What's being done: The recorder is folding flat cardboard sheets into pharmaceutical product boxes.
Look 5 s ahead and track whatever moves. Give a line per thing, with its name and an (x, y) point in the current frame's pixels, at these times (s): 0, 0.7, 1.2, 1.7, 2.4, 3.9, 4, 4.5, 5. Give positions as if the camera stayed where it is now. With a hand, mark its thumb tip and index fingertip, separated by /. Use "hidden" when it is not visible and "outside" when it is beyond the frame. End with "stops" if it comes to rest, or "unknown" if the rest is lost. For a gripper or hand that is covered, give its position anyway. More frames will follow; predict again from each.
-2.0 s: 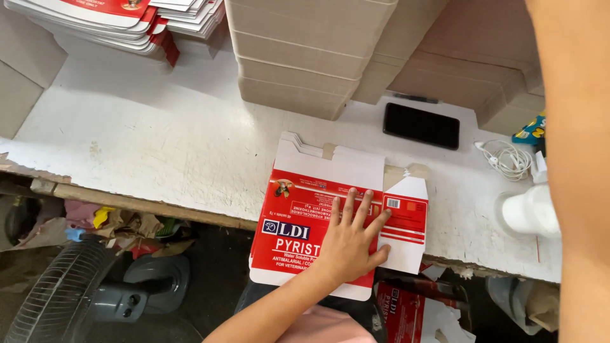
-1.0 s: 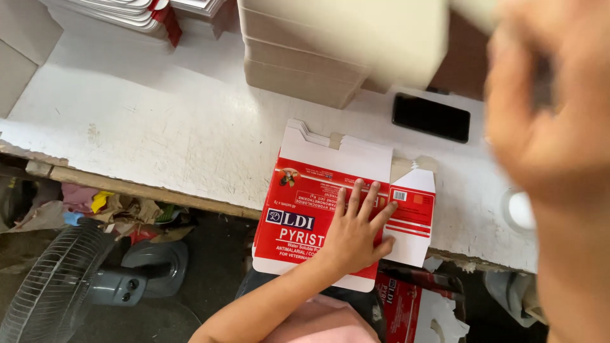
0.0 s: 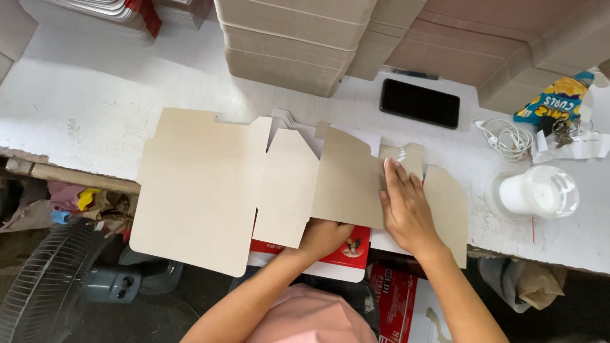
red and white Pyristat carton: (310, 191) (336, 210) (337, 205) (335, 208) (334, 206) (338, 207) (338, 207) (333, 202) (333, 203)
left hand: (354, 212)/(354, 204) (298, 204)/(299, 172) (300, 204)/(295, 171) (299, 207)/(295, 173) (313, 287)/(316, 225) (323, 284)/(320, 224) (323, 283)/(321, 224) (291, 218)/(280, 178) (291, 217)/(280, 176)
right hand: (383, 192)/(391, 160) (383, 189)/(410, 147) (388, 186)/(408, 147) (452, 190)/(485, 155) (500, 201)/(531, 191) (394, 214)/(385, 205) (396, 234)/(384, 223) (426, 210)/(440, 174) (383, 208)/(402, 177)

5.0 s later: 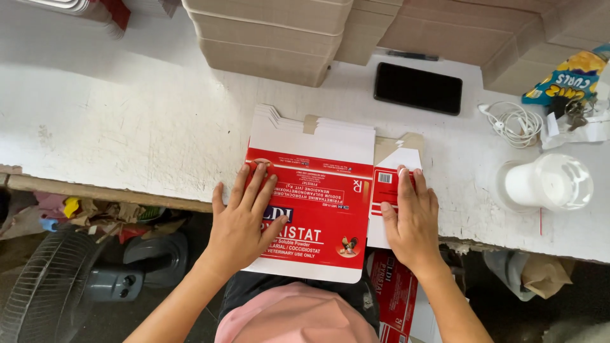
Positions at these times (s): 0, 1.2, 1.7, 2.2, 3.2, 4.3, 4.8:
red and white Pyristat carton: (329, 202) (317, 198) (317, 203) (319, 200) (320, 272) hidden hidden
red and white Pyristat carton: hidden hidden hidden hidden (289, 204) (330, 211) (329, 213)
left hand: (284, 218)/(270, 175) (378, 230)/(382, 189) (379, 233)/(380, 192) (380, 234)/(383, 192) (363, 226)/(359, 220) (288, 212)/(276, 174) (307, 277)/(304, 211)

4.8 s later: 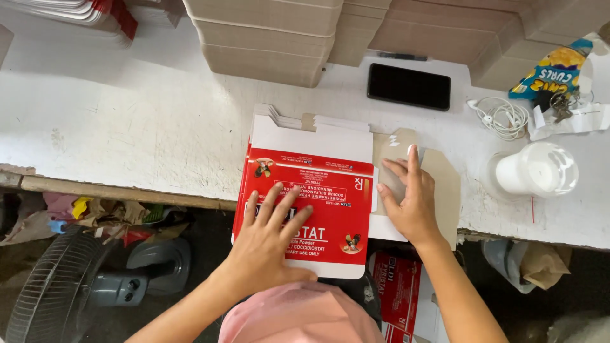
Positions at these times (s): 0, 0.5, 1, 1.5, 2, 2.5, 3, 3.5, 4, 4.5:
red and white Pyristat carton: (329, 202) (331, 202) (328, 202) (327, 198) (312, 195) (315, 189) (321, 195) (313, 205) (301, 204) (293, 203)
left hand: (310, 263)/(305, 200) (312, 280)/(309, 215) (314, 280)/(310, 216) (314, 282)/(309, 214) (282, 215)/(274, 176) (282, 215)/(275, 177) (283, 213)/(275, 175) (373, 217)/(373, 179) stops
right hand: (380, 186)/(415, 145) (395, 185)/(397, 157) (393, 184)/(379, 173) (419, 218)/(406, 202) (435, 194)/(457, 155) (388, 193)/(407, 159) (387, 193)/(402, 160) (386, 191)/(412, 151) unknown

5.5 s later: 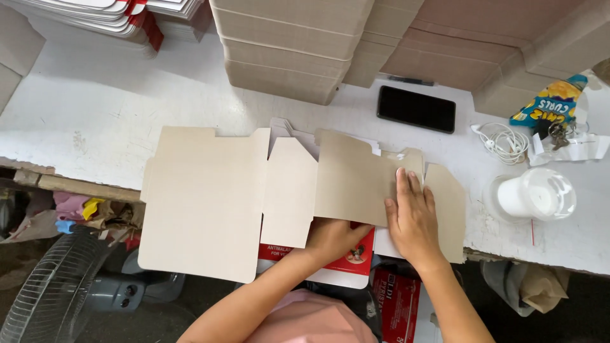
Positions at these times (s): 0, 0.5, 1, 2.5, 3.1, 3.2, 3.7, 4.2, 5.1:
red and white Pyristat carton: (305, 195) (303, 184) (330, 215) (339, 208) (333, 213) (333, 212) (333, 219) (335, 212) (341, 212)
left hand: (373, 223)/(368, 211) (307, 212)/(308, 198) (301, 211)/(295, 170) (307, 217)/(287, 171) (319, 294)/(321, 229) (318, 293)/(321, 228) (320, 304)/(323, 231) (321, 288)/(320, 229) (325, 285)/(322, 226)
right hand: (387, 200)/(403, 170) (387, 199)/(407, 169) (394, 200)/(421, 168) (383, 200)/(422, 165) (385, 204)/(424, 168) (384, 204)/(424, 168) (384, 205)/(424, 169) (384, 202)/(423, 167) (399, 203)/(390, 187)

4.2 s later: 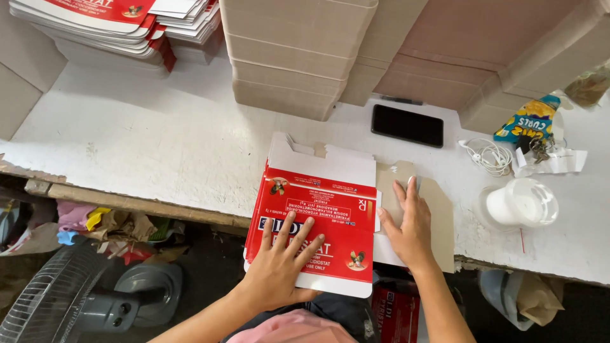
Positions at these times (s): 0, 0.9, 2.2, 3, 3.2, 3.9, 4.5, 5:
left hand: (321, 292)/(320, 235) (325, 289)/(322, 233) (326, 290)/(321, 236) (325, 290)/(321, 235) (319, 277)/(313, 219) (291, 224)/(280, 181) (294, 226)/(282, 183) (374, 233)/(380, 199)
right hand: (380, 211)/(415, 177) (394, 210)/(386, 196) (396, 210)/(385, 195) (407, 249)/(395, 236) (459, 229)/(456, 207) (390, 219)/(401, 188) (385, 218)/(402, 189) (383, 219)/(406, 186)

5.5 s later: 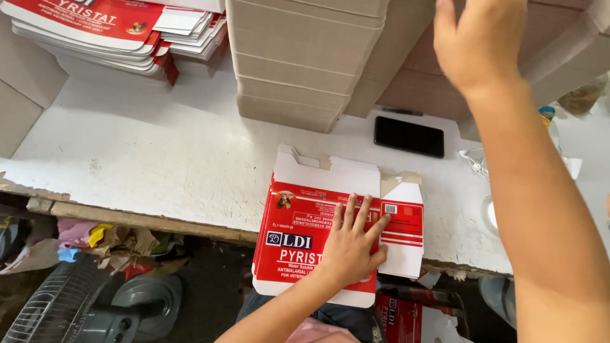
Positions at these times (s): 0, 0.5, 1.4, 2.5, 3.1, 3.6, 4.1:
red and white Pyristat carton: (335, 226) (330, 226) (332, 284) hidden hidden hidden hidden
red and white Pyristat carton: hidden hidden (314, 209) (345, 234) stops
left hand: (384, 246)/(387, 213) (381, 247)/(384, 214) (382, 246)/(377, 231) (315, 233)/(311, 196) (301, 229)/(288, 192) stops

